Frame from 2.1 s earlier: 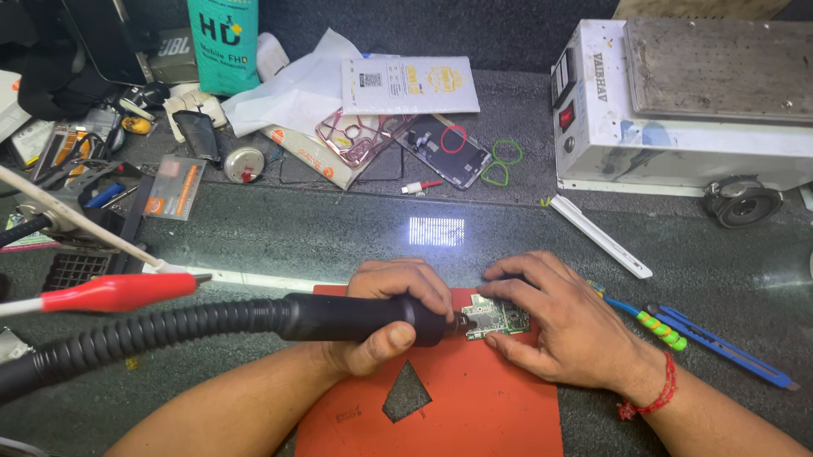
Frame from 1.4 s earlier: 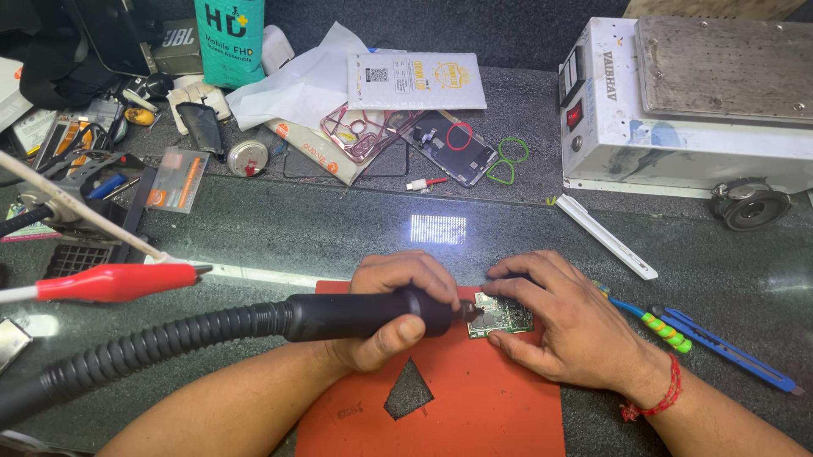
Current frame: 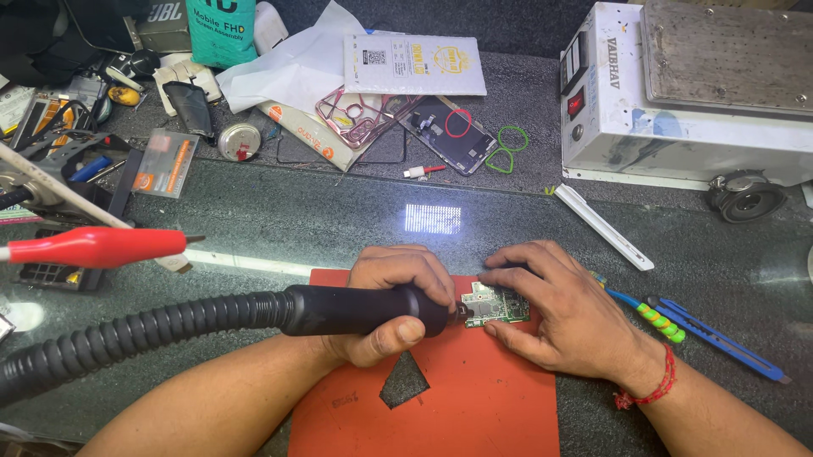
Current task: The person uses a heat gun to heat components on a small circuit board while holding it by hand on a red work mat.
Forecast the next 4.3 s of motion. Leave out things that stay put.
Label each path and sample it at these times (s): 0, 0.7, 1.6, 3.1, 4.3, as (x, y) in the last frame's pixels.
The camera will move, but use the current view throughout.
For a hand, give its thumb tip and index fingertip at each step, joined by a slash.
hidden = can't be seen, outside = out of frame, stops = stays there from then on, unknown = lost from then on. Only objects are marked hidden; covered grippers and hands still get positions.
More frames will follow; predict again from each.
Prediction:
black heat gun with ribbed hose: (371, 311) (369, 313) (373, 312) (366, 320) (377, 330)
left hand: (417, 337)/(435, 309) (416, 335)/(432, 307) (415, 339)/(436, 309) (409, 349)/(439, 310) (425, 357)/(445, 312)

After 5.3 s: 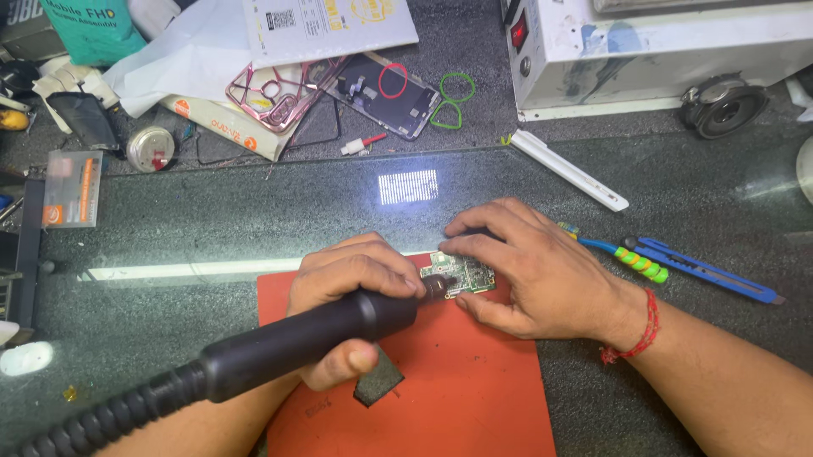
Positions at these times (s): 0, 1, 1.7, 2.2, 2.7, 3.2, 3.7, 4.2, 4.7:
black heat gun with ribbed hose: (318, 335) (316, 334) (310, 334) (307, 327) (308, 331) (311, 334) (313, 332) (300, 340) (294, 347)
left hand: (370, 358)/(402, 295) (368, 360)/(399, 296) (357, 362)/(394, 298) (356, 346)/(389, 292) (357, 354)/(390, 298) (362, 363)/(397, 302) (362, 358)/(396, 292) (353, 352)/(382, 292) (344, 364)/(377, 300)

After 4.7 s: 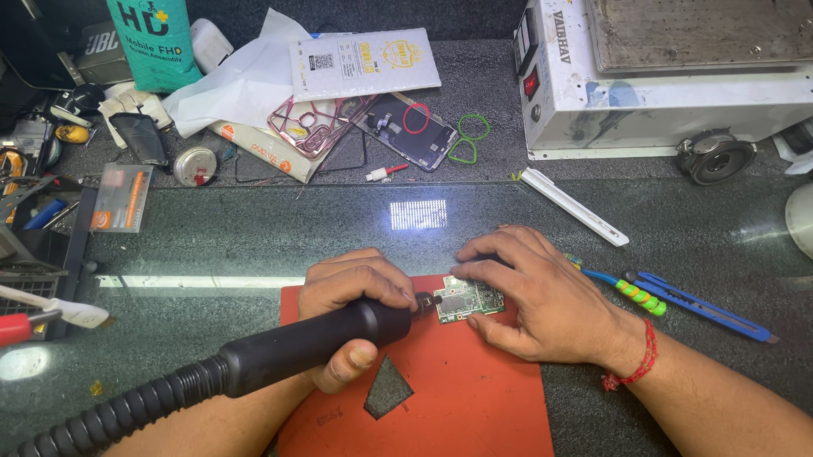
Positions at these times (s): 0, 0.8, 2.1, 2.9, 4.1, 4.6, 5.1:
black heat gun with ribbed hose: (325, 341) (332, 343) (340, 346) (338, 343) (334, 333) (332, 325) (317, 312)
left hand: (372, 358)/(400, 307) (381, 359)/(409, 307) (383, 375)/(417, 316) (379, 369)/(414, 318) (382, 358)/(408, 313) (379, 341)/(407, 306) (359, 322)/(398, 295)
right hand: (476, 323)/(460, 276) (477, 321)/(461, 275) (476, 328)/(467, 277) (476, 324)/(467, 276) (489, 412)/(489, 358) (487, 440)/(486, 388) (479, 317)/(471, 251)

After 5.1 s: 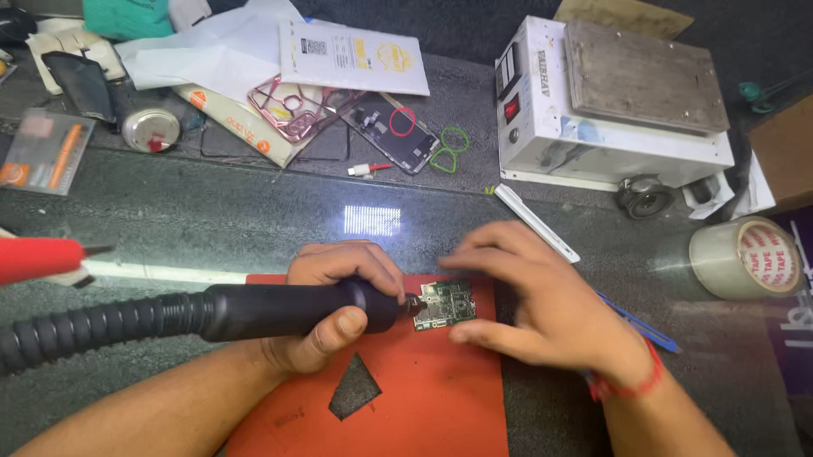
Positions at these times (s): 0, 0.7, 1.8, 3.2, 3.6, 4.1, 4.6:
black heat gun with ribbed hose: (307, 310) (316, 307) (327, 317) (329, 328) (328, 329) (329, 336) (333, 336)
small green circuit board: (445, 305) (451, 321) (461, 315) stops
left hand: (362, 323)/(386, 298) (362, 322)/(392, 302) (370, 331)/(399, 308) (378, 350)/(402, 309) (379, 347)/(399, 311) (377, 358)/(400, 322) (382, 357)/(406, 314)
right hand: (464, 325)/(461, 261) (449, 350)/(438, 301) (461, 339)/(447, 296) (452, 344)/(445, 298) stops

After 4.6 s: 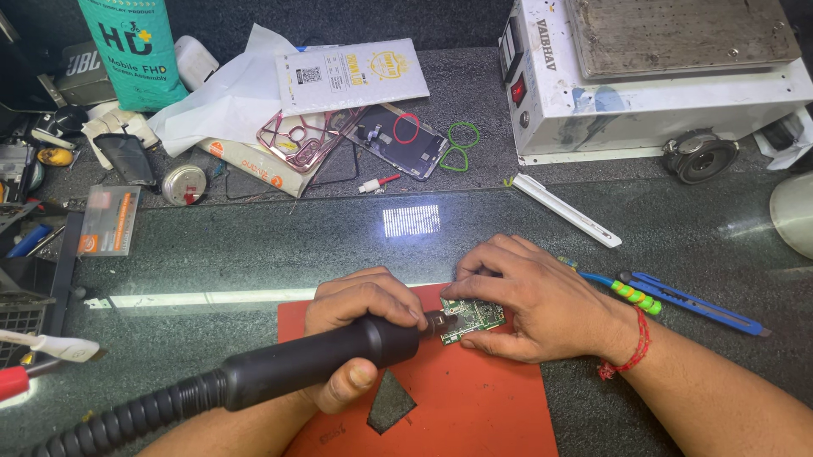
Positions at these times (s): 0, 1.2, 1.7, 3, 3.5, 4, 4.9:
left hand: (370, 376)/(407, 326) (373, 372)/(405, 320) (367, 366)/(403, 316) (358, 365)/(401, 321) (362, 373)/(403, 329) (362, 375)/(403, 328) (364, 383)/(404, 339)

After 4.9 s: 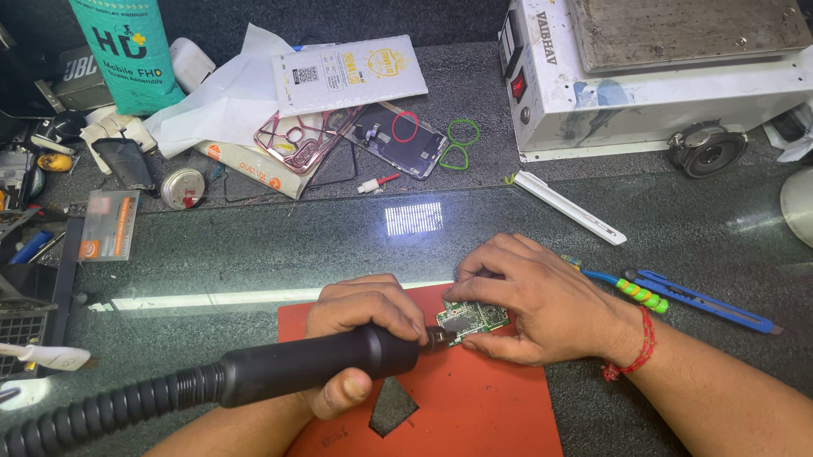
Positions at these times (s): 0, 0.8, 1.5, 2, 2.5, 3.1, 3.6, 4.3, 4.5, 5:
black heat gun with ribbed hose: (328, 363) (327, 364) (321, 359) (318, 354) (320, 348) (322, 355) (321, 350) (315, 350) (315, 346) (319, 353)
left hand: (365, 386)/(407, 340) (365, 386)/(405, 334) (359, 381)/(403, 331) (355, 372)/(399, 329) (356, 358)/(399, 320) (360, 375)/(400, 332) (355, 364)/(401, 327) (346, 366)/(398, 324) (350, 360)/(398, 324) (358, 365)/(398, 322)

